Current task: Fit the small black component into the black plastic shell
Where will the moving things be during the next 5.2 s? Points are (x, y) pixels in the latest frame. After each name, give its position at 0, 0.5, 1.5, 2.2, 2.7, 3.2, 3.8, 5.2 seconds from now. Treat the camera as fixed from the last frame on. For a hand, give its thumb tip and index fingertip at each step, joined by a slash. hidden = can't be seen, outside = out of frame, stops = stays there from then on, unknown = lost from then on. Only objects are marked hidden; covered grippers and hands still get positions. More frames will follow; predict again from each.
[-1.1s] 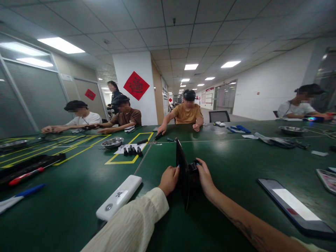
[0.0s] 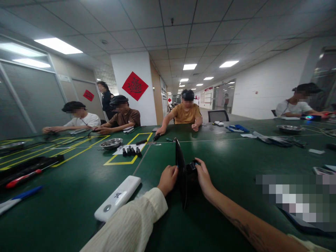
left hand: (178, 167)/(179, 176) (178, 167)/(179, 177) (178, 167)/(180, 173) (178, 167)/(178, 175) (177, 167)/(178, 171) (178, 166)/(179, 173) (178, 167)/(178, 171) (177, 168)/(178, 169)

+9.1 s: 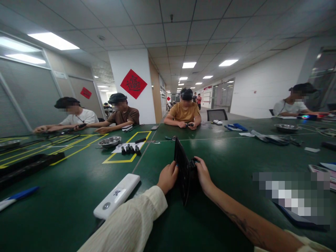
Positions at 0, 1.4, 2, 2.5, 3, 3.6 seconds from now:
left hand: (177, 166)/(178, 167) (177, 167)/(178, 166) (177, 166)/(178, 165) (176, 166)/(178, 165) (177, 166)/(178, 168) (178, 165)/(177, 174)

